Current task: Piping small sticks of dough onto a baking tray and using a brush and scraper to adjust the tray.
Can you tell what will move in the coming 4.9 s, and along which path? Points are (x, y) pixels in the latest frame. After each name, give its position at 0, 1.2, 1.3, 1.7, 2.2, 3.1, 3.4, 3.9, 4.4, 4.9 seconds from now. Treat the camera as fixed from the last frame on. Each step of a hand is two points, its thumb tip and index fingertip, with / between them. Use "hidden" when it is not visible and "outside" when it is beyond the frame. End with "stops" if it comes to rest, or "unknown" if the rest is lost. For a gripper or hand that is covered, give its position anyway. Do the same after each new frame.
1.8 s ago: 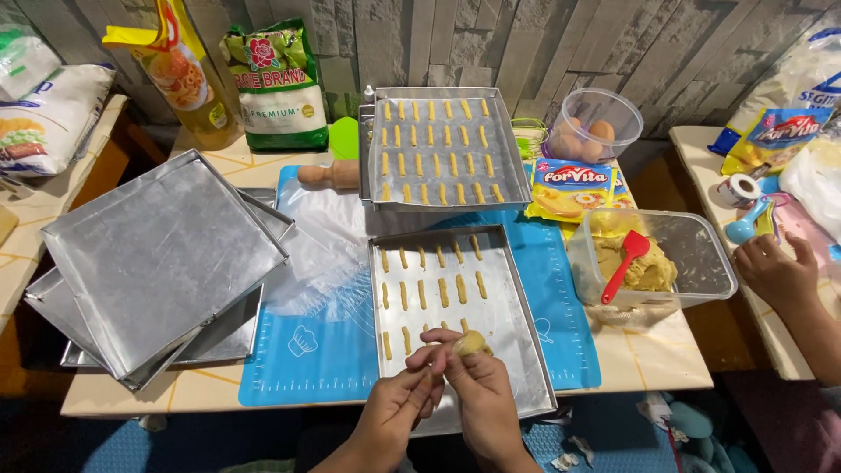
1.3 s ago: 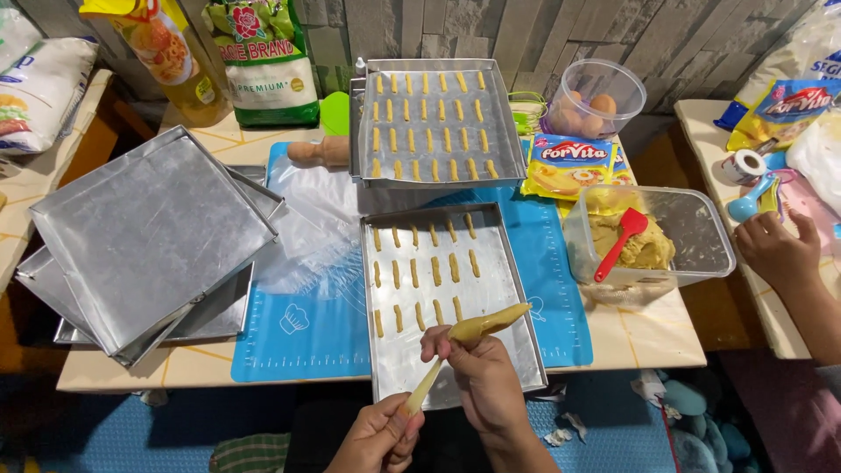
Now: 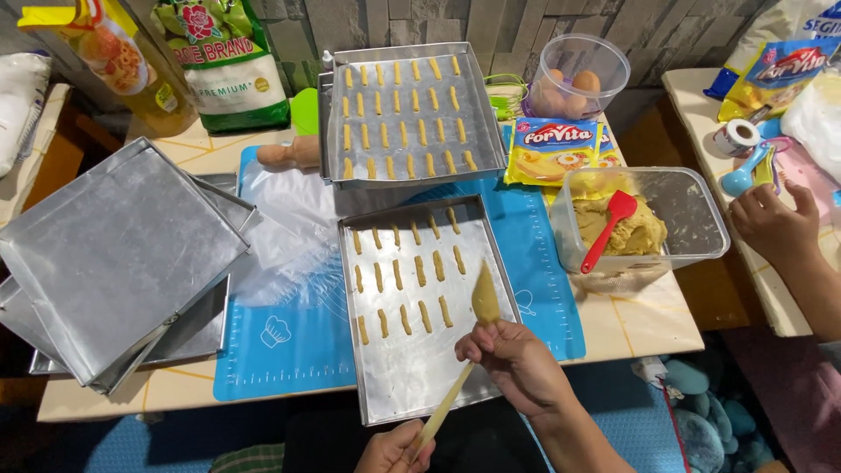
dough-filled plastic piping bag: (481, 328) (440, 356) (440, 358) (512, 335) (504, 330) (485, 321) stops
left hand: (433, 441)/(426, 465) (435, 355)/(449, 335) (436, 361)/(449, 338) (378, 334)/(388, 302) (374, 212)/(381, 204) (345, 201)/(354, 210) stops
right hand: (479, 351)/(490, 352) (440, 368)/(435, 376) (441, 375)/(429, 352) (494, 346)/(491, 331) (499, 340)/(502, 328) (478, 328)/(490, 333) (476, 321)/(488, 333) (475, 320)/(489, 334) (477, 323)/(490, 338) (483, 327)/(494, 342)

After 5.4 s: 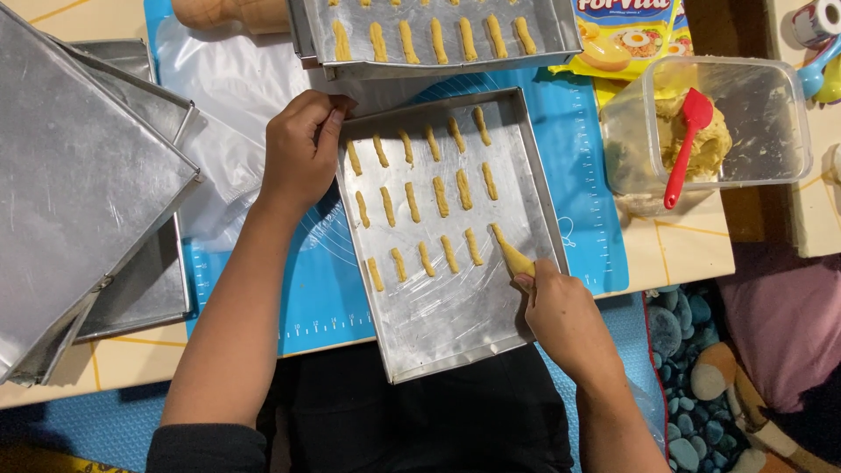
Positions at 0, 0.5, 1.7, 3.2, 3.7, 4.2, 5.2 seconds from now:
dough-filled plastic piping bag: (522, 264) (523, 268) (525, 281) (577, 260) (593, 277) (587, 294) (561, 278)
metal baking tray partly filled with dough sticks: (444, 235) (444, 235) (443, 236) (460, 241) (460, 241) (460, 241) (454, 229)
left hand: (336, 104)/(350, 114) (335, 102)/(349, 116) (336, 109)/(347, 117) (289, 148)/(317, 129) unknown
right hand: (521, 276)/(532, 291) (522, 283)/(533, 295) (532, 296)/(541, 311) (576, 269)/(580, 288) (590, 279)/(582, 281) (582, 299)/(572, 294) (556, 280)/(552, 272)

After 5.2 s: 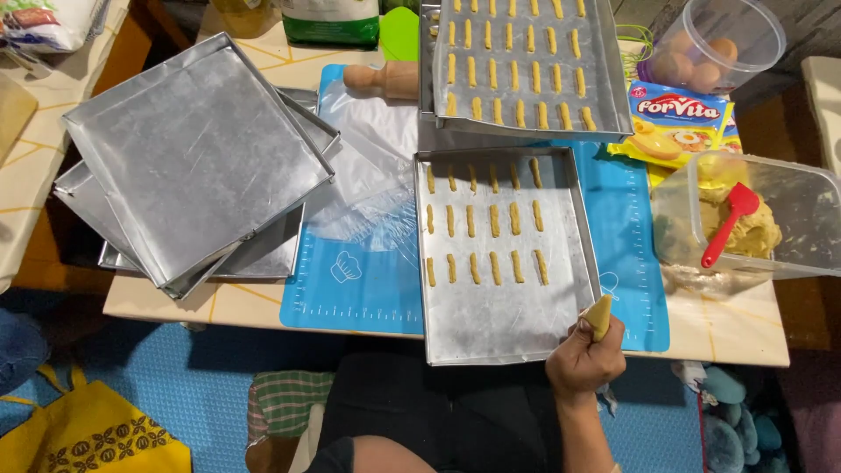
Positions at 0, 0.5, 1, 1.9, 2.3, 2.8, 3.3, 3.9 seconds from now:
dough-filled plastic piping bag: (598, 321) (595, 298) (638, 310) (645, 302) (623, 241) (529, 295) (489, 317) (486, 314)
metal baking tray partly filled with dough sticks: (506, 254) (503, 239) (504, 246) (505, 249) (497, 226) stops
right hand: (592, 320)/(590, 316) (589, 297)/(588, 302) (634, 307)/(621, 310) (640, 299)/(620, 300) (622, 244)/(606, 255) (528, 300)/(535, 310) (482, 321)/(498, 331) (477, 316)/(496, 329)

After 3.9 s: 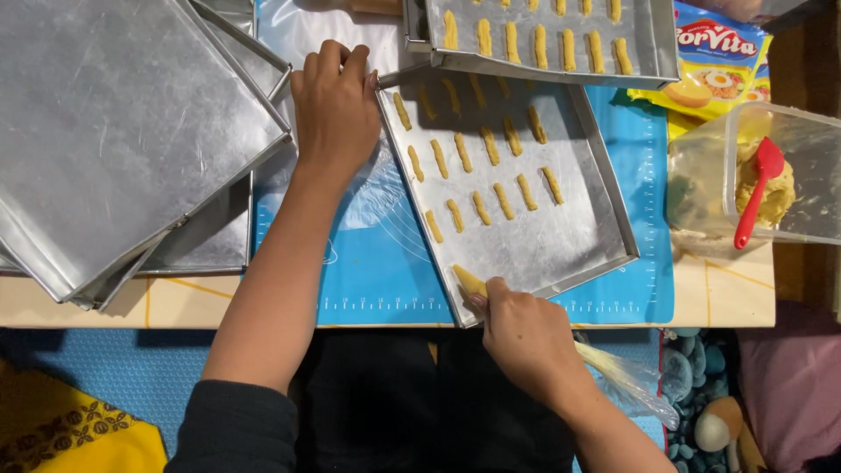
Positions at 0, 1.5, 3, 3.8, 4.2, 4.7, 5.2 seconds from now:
dough-filled plastic piping bag: (486, 294) (492, 303) (498, 316) (523, 302) (511, 290) (506, 286) (504, 285)
left hand: (369, 77)/(366, 57) (372, 83)/(379, 63) stops
right hand: (478, 298)/(497, 310) (495, 309)/(511, 318) (521, 326)/(520, 334) (517, 307)/(544, 325) (516, 299)/(526, 312) (498, 290)/(517, 307) (504, 291)/(519, 306)

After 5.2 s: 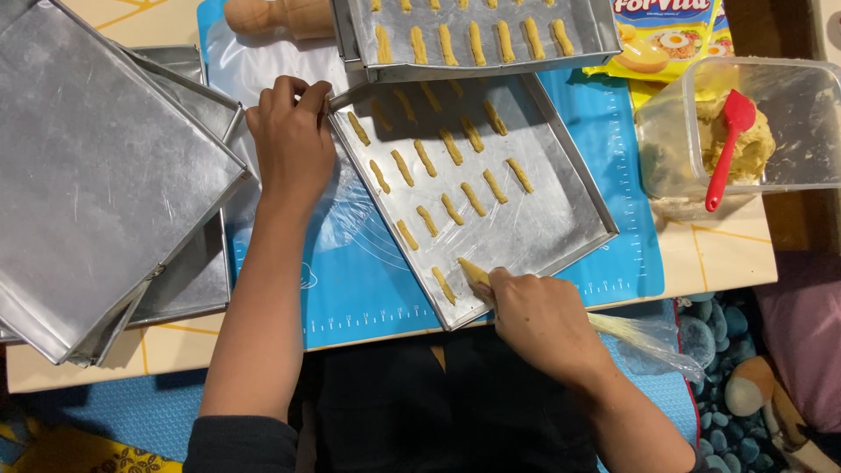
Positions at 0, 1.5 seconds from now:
dough-filled plastic piping bag: (488, 282) (495, 298)
right hand: (488, 289)/(506, 302) (520, 313)/(519, 318)

